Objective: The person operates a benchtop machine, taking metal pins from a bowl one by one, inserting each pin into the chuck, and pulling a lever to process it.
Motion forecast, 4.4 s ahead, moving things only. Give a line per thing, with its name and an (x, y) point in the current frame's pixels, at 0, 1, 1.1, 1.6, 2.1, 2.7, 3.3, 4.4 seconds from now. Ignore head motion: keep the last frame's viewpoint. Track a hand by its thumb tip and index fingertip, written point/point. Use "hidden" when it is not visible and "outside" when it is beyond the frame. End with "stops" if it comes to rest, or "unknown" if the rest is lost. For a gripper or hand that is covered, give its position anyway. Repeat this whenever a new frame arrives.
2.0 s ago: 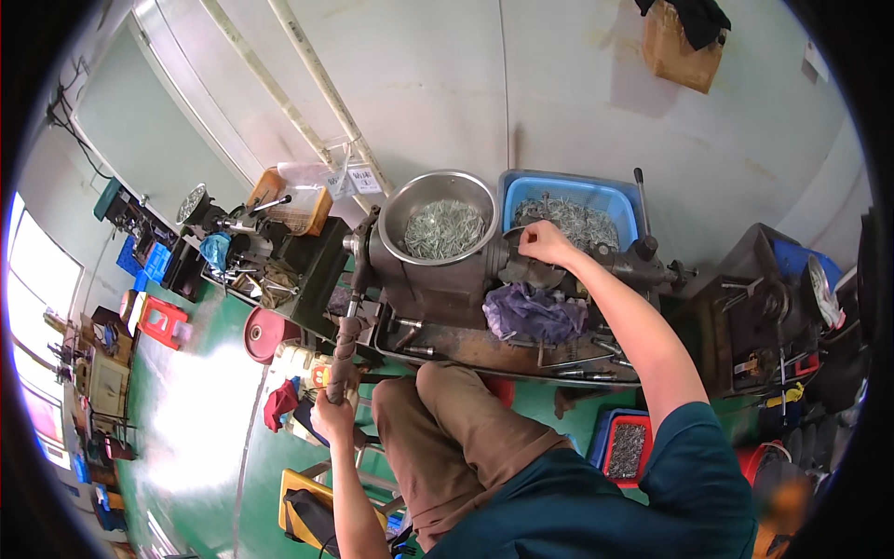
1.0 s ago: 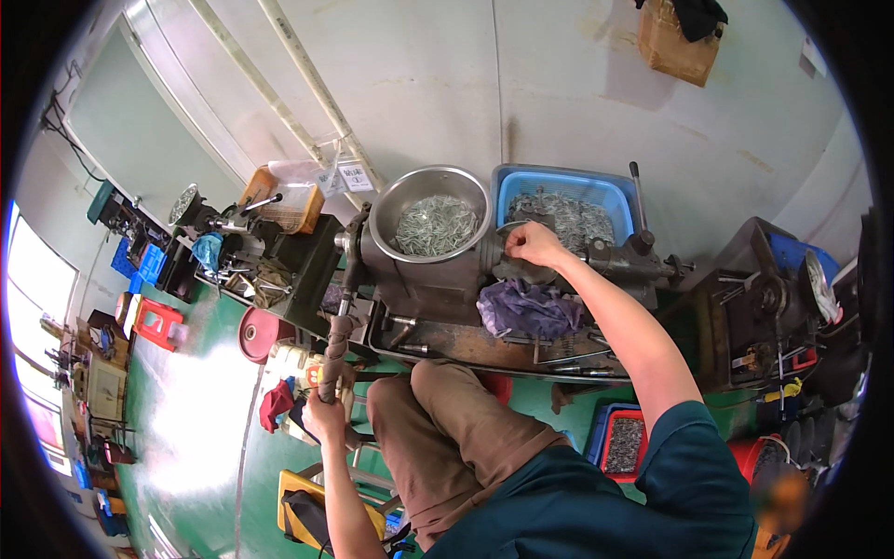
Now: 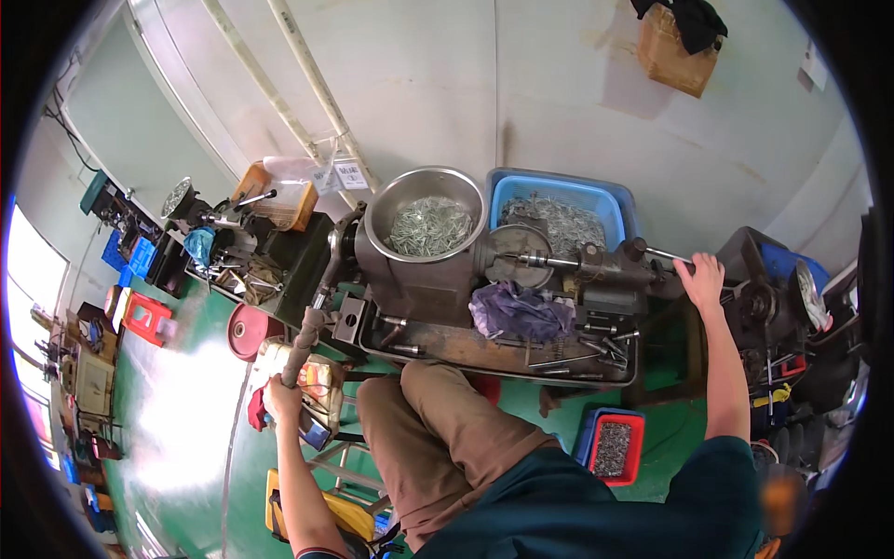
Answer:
cloth-wrapped long lever: (306, 335) (307, 334) (307, 334) (307, 337) (312, 338) (328, 341) stops
steel lever with black grip: (672, 257) (670, 268) (670, 267) (669, 245) (637, 204) stops
left hand: (291, 385)/(285, 382) (291, 384)/(287, 380) (290, 385)/(286, 379) (291, 385)/(286, 382) (298, 388)/(293, 386) (321, 397)/(313, 396) stops
right hand: (677, 258)/(691, 262) (678, 277)/(696, 289) (678, 277)/(696, 289) (670, 248)/(685, 241) (505, 257)/(509, 252) (531, 231)/(537, 224) (440, 206)/(440, 204) (506, 257)/(504, 250)

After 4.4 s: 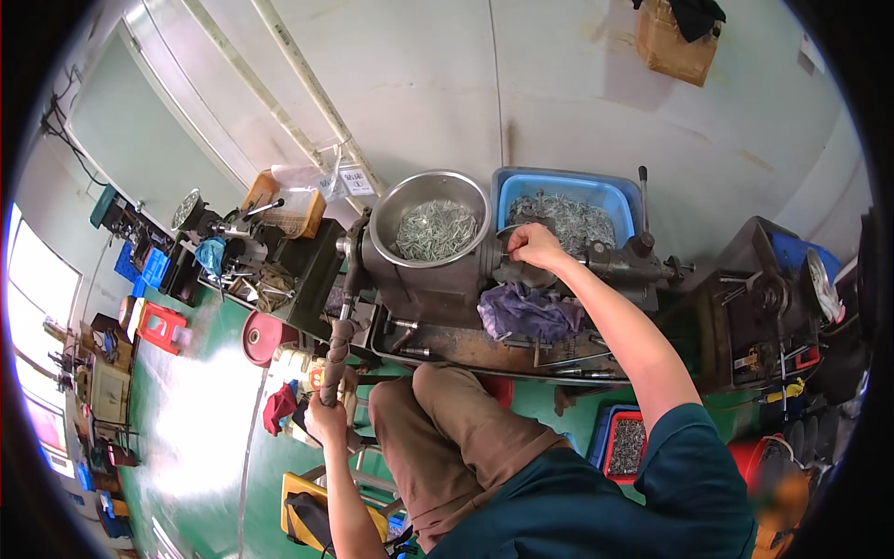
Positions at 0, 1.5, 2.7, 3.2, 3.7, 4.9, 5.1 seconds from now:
cloth-wrapped long lever: (338, 345) (320, 340) (319, 341) (318, 340) (336, 344) stops
steel lever with black grip: (644, 198) (679, 244) (677, 262) (635, 197) stops
left hand: (333, 402)/(326, 401) (304, 391)/(298, 386) (304, 390)/(299, 386) (304, 389)/(298, 386) (329, 399)/(322, 398) stops
right hand: (514, 258)/(512, 250) (682, 241)/(694, 246) (685, 271)/(703, 282) (607, 220)/(617, 213) (511, 258)/(514, 253) (436, 231)/(430, 229) (439, 235)/(434, 229)

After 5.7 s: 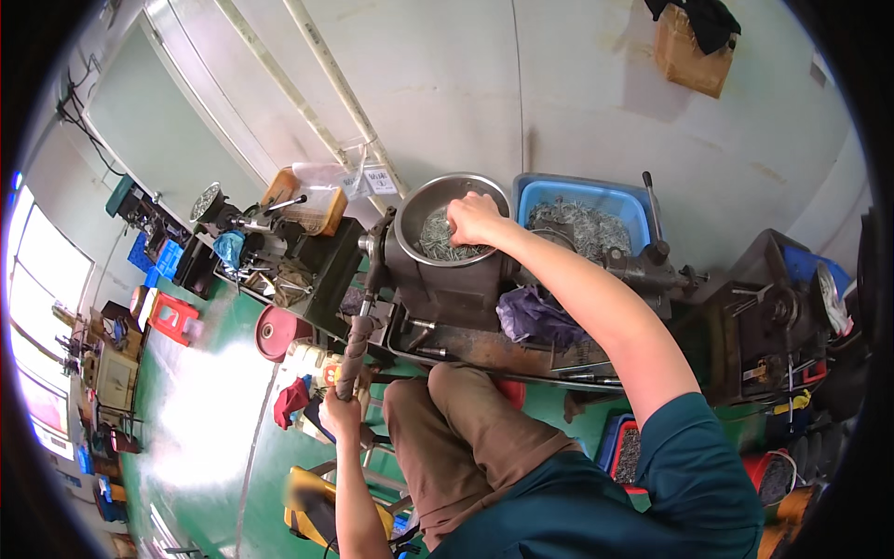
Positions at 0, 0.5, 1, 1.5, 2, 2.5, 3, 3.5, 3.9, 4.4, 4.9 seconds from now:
cloth-wrapped long lever: (356, 342) (357, 342) (356, 342) (357, 343) (342, 338) (334, 335) (336, 336) (335, 337) (336, 337) (334, 337) (350, 341)
steel lever with black grip: (652, 205) (652, 205) (652, 205) (652, 205) (652, 205) (656, 205) (693, 269) (693, 271) (691, 271) (654, 206) (654, 206)
small metal pin: hidden (504, 184) (526, 257) stops
left hand: (349, 396)/(341, 396) (349, 396)/(341, 397) (349, 395)/(341, 396) (350, 396)/(341, 396) (326, 387)/(320, 384) (318, 383)/(312, 379) (318, 384)/(313, 382) (319, 383)/(314, 380) (318, 384)/(314, 380) (318, 384)/(312, 381) (340, 394)/(334, 394)
right hand: (458, 241)/(457, 230) (506, 186)/(507, 183) (534, 262)/(534, 254) (531, 262)/(532, 253) (529, 261)/(532, 254) (641, 205)/(648, 206) (703, 278)/(719, 290) (701, 281)/(718, 294) (701, 282)/(718, 294) (626, 232)/(634, 223) (530, 263)/(531, 257)

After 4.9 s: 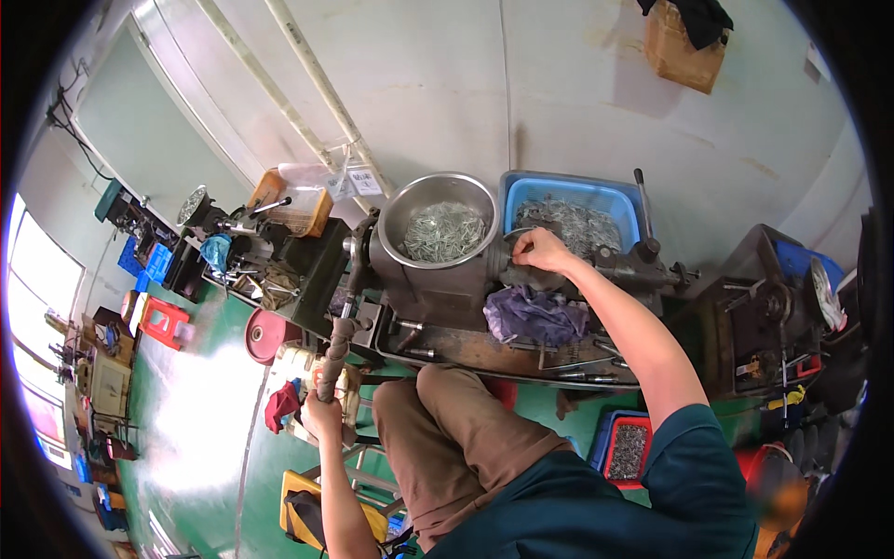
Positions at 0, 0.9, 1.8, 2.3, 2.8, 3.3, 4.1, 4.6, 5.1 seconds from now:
steel lever with black grip: (644, 203) (644, 203) (644, 203) (644, 203) (644, 203) (644, 203) (682, 272) (682, 270) (683, 233)
left hand: (329, 397)/(323, 397) (339, 400)/(331, 399) (338, 399)/(329, 399) (339, 400)/(329, 398) (322, 393)/(315, 392) (307, 387)/(301, 384) stops
right hand: (518, 262)/(519, 256) (443, 235)/(441, 234) (524, 250)/(525, 243) (520, 261)/(519, 253) (519, 261)/(522, 252) (598, 211)/(601, 210) (694, 279)/(712, 290) (693, 280)/(711, 291) (666, 231)/(679, 218)

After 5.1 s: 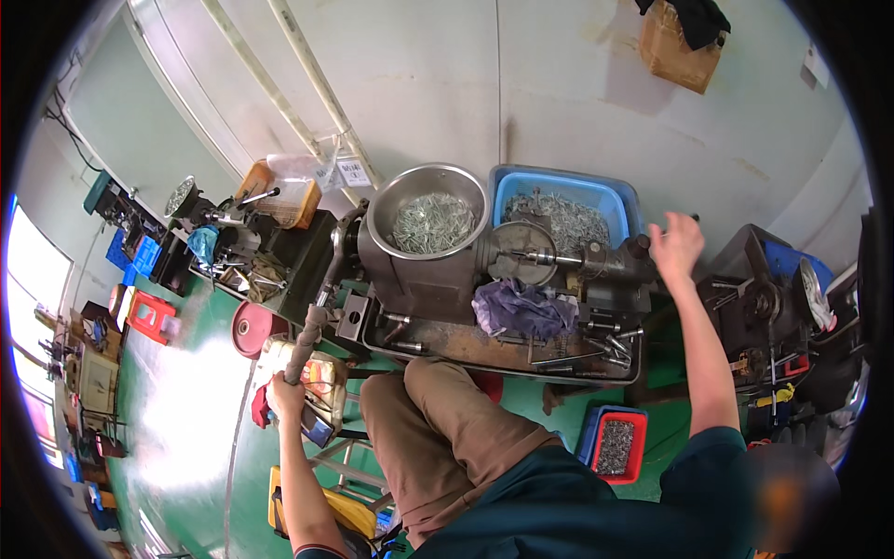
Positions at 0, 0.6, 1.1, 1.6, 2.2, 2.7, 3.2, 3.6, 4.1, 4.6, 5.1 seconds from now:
cloth-wrapped long lever: (310, 333) (331, 338) (332, 338) (333, 337) (332, 338) (331, 340) (320, 335) (308, 332) stops
steel lever with black grip: (673, 229) (638, 201) (638, 201) (638, 201) (638, 201) (638, 201) (638, 201) (638, 201) (675, 258) stops
small metal pin: hidden hidden hidden hidden (511, 229) (500, 249) stops
left hand: (294, 381)/(288, 378) (321, 392)/(314, 392) (326, 393)/(319, 394) (325, 394)/(319, 395) (325, 393)/(319, 394) (325, 393)/(316, 390) (307, 386)/(301, 385) (292, 380)/(286, 376) stops
right hand: (656, 227)/(669, 215) (508, 255)/(508, 250) (523, 192)/(534, 182) (427, 234)/(426, 225) (514, 235)/(516, 228) (505, 255)/(507, 247) (503, 255)/(506, 248) (575, 212)/(585, 205) (684, 265)/(698, 274) (682, 274)/(699, 287) (681, 276)/(698, 287)

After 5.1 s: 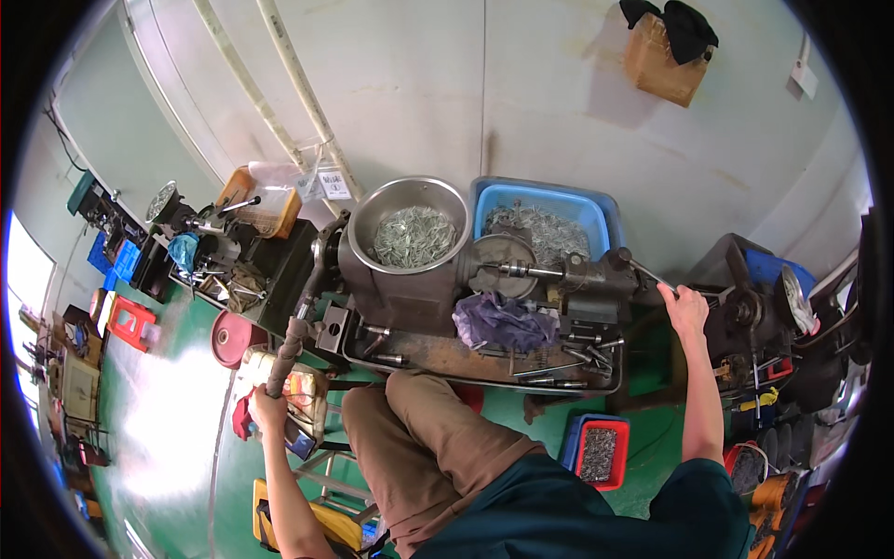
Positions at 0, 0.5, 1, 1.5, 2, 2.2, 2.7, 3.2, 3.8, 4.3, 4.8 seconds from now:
cloth-wrapped long lever: (291, 344) (288, 344) (303, 351) (310, 352) (310, 351) (310, 351) (310, 351) (309, 351) (296, 348) (289, 343) (289, 344)
steel lever with black grip: (652, 275) (625, 214) (625, 214) (625, 214) (625, 214) (625, 214) (625, 214) (625, 214) (625, 214) (621, 213) (654, 274)
left hand: (275, 395)/(270, 390) (274, 393)/(266, 389) (296, 404)/(289, 404) (303, 406)/(296, 405) (303, 405)/(296, 405) (303, 405)/(295, 404) (303, 405)/(295, 406) (303, 406)/(295, 405) (282, 396)/(275, 395) (273, 394)/(267, 390) (275, 394)/(268, 390)
right hand: (662, 286)/(679, 297) (559, 240)/(562, 236) (488, 268)/(488, 265) (518, 212)/(525, 203) (439, 237)/(437, 232) (445, 233)/(444, 227) (492, 259)/(494, 257) (491, 265)/(490, 263) (488, 267)/(488, 264) (600, 218)/(611, 217) (665, 284)/(682, 295)

